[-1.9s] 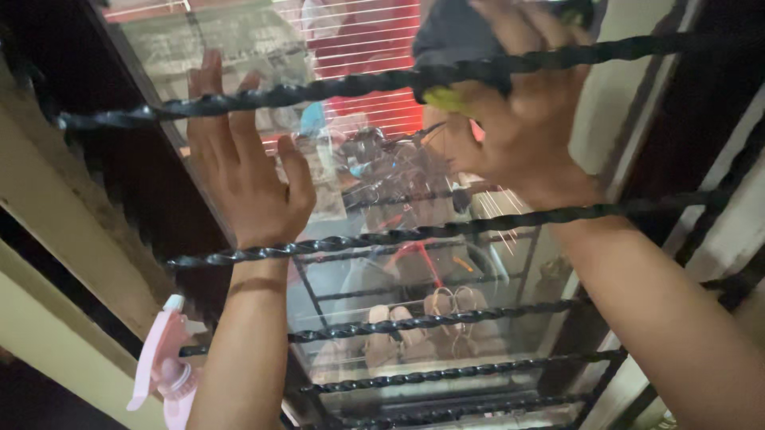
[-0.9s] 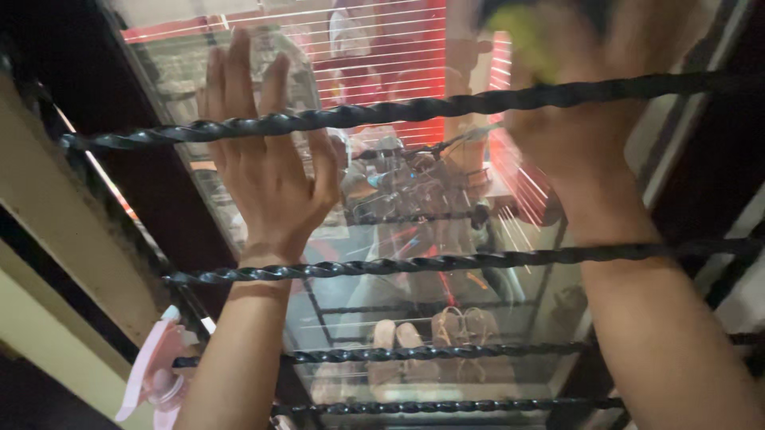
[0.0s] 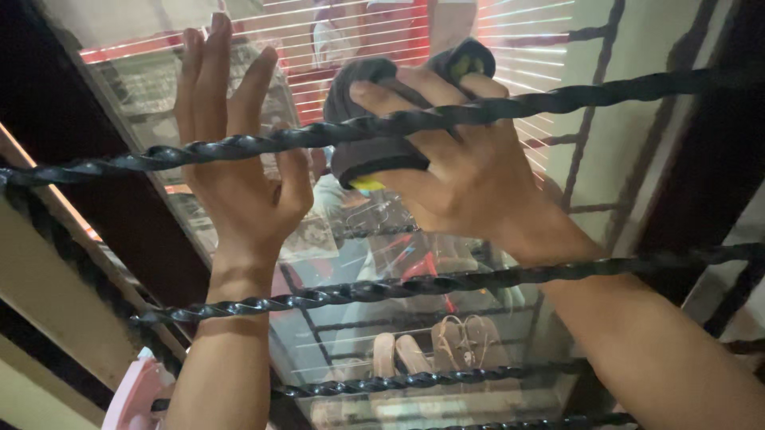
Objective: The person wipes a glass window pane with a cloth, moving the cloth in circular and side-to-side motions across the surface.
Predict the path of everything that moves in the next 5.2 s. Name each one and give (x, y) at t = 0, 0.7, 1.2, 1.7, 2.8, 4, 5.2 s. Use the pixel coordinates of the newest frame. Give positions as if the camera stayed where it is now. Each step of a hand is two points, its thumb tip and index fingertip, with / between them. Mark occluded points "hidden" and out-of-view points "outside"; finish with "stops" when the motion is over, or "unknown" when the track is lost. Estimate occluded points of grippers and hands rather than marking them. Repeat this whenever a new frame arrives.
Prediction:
dark grey and yellow cloth: (388, 119) (430, 90) (388, 136) (376, 140) (383, 128) (395, 119) (412, 116)
left hand: (288, 121)/(276, 59) (280, 131)/(274, 67) (281, 127)/(275, 71) (281, 122)/(272, 68) (283, 122)/(271, 76) (286, 119)/(276, 69) (279, 124)/(269, 83)
right hand: (382, 168)/(379, 158) (409, 158)/(405, 138) (393, 194)/(395, 166) (406, 170)/(400, 167) (407, 156)/(404, 149) (430, 148)/(417, 136) (447, 149)/(421, 136)

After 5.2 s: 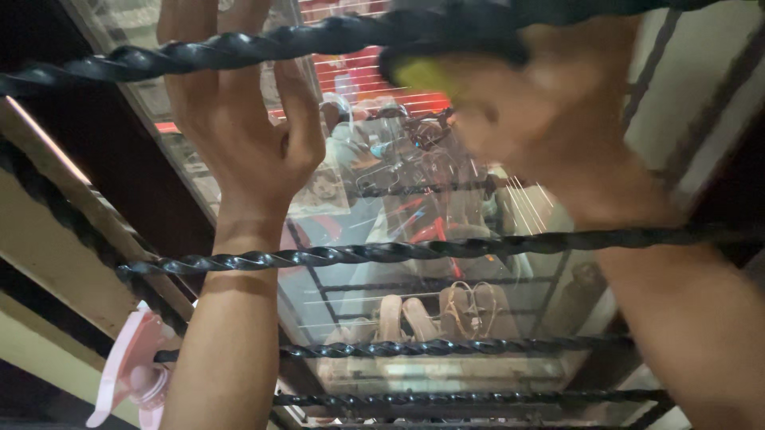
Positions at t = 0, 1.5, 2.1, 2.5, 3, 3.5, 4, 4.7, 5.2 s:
dark grey and yellow cloth: (448, 50) (550, 40) (547, 37) outside outside outside outside outside outside
left hand: (287, 52)/outside (294, 55)/outside (295, 54)/outside (292, 61)/outside (260, 46)/outside (244, 36)/outside (259, 31)/outside (272, 42)/outside (279, 62)/outside
right hand: (486, 94)/(458, 76) (504, 86)/(484, 69) (522, 79)/(511, 59) (515, 62)/(513, 39) outside (513, 33)/outside (510, 22)/outside (484, 23)/(477, 21) (580, 1)/outside

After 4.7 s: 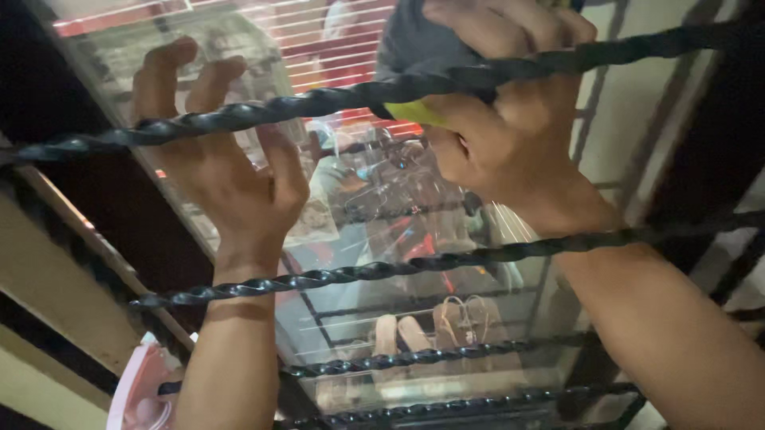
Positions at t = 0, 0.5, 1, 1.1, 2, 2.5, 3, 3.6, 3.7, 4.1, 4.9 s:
dark grey and yellow cloth: (440, 54) (554, 17) (506, 38) (503, 39) (557, 4) (495, 31) (471, 64) (499, 64) (495, 69) (462, 87) (488, 69)
left hand: (273, 115)/(249, 72) (279, 130)/(262, 82) (281, 125)/(254, 77) (277, 123)/(252, 76) (280, 133)/(260, 95) (279, 128)/(265, 91) (285, 131)/(258, 48) (287, 128)/(258, 50) (287, 130)/(261, 53) (285, 126)/(257, 53) (285, 137)/(259, 53)
right hand: (446, 97)/(440, 96) (522, 80)/(539, 52) (482, 100)/(474, 79) (469, 98)/(468, 80) (506, 76)/(523, 56) (473, 103)/(476, 101) (464, 121)/(455, 95) (481, 127)/(477, 105) (473, 136)/(471, 116) (466, 138)/(462, 120) (468, 126)/(473, 95)

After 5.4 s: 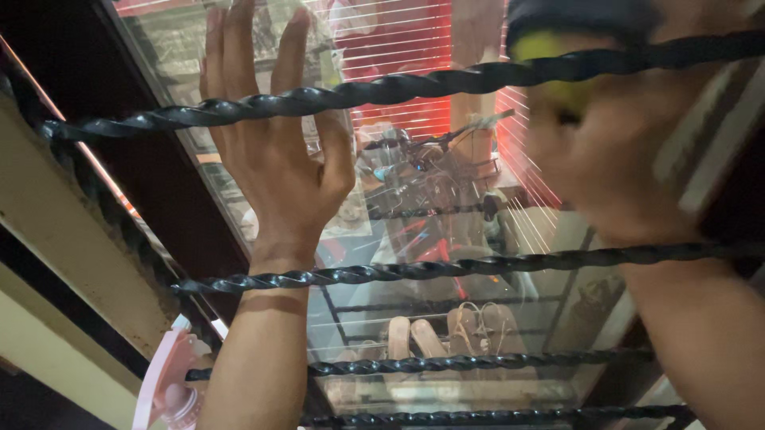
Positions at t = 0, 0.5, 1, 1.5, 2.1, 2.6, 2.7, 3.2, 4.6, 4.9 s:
dark grey and yellow cloth: (574, 30) (606, 47) (680, 56) (706, 57) (678, 59) (666, 74) (669, 75) (666, 62) (660, 66) (626, 61)
left hand: (320, 102)/(301, 23) (322, 99)/(297, 24) (319, 102)/(304, 42) (311, 117)/(260, 52) (299, 124)/(260, 61) (318, 114)/(290, 54) (323, 119)/(298, 68) (325, 113)/(296, 80) (296, 99)/(233, 39) (306, 104)/(247, 36)
right hand: (535, 91)/(533, 67) (620, 89)/(622, 68) (643, 76)/(659, 50) (656, 79)/(674, 43) (646, 78)/(642, 62) (627, 71)/(633, 55) (624, 74)/(639, 45) (633, 80)/(635, 68) (608, 79)/(642, 38) (605, 87)/(635, 43)

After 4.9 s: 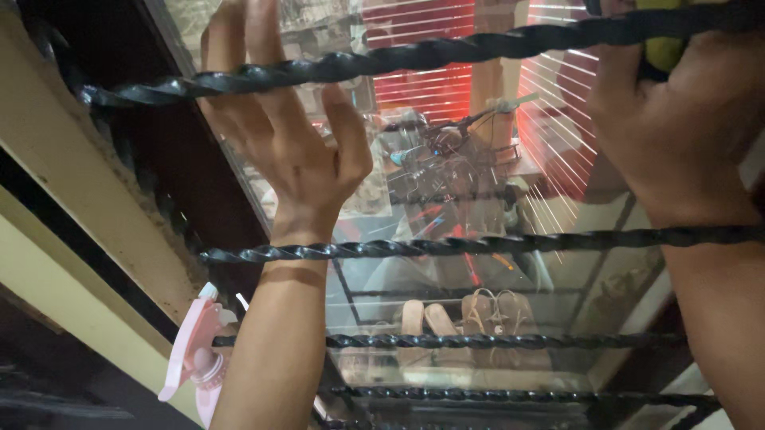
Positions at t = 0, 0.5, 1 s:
dark grey and yellow cloth: (660, 38) (649, 20) (645, 27)
left hand: (327, 84)/(270, 12) (328, 80)/(282, 14) (333, 82)/(291, 22)
right hand: (636, 66)/(670, 19) (631, 58)/(657, 7) (636, 68)/(653, 15)

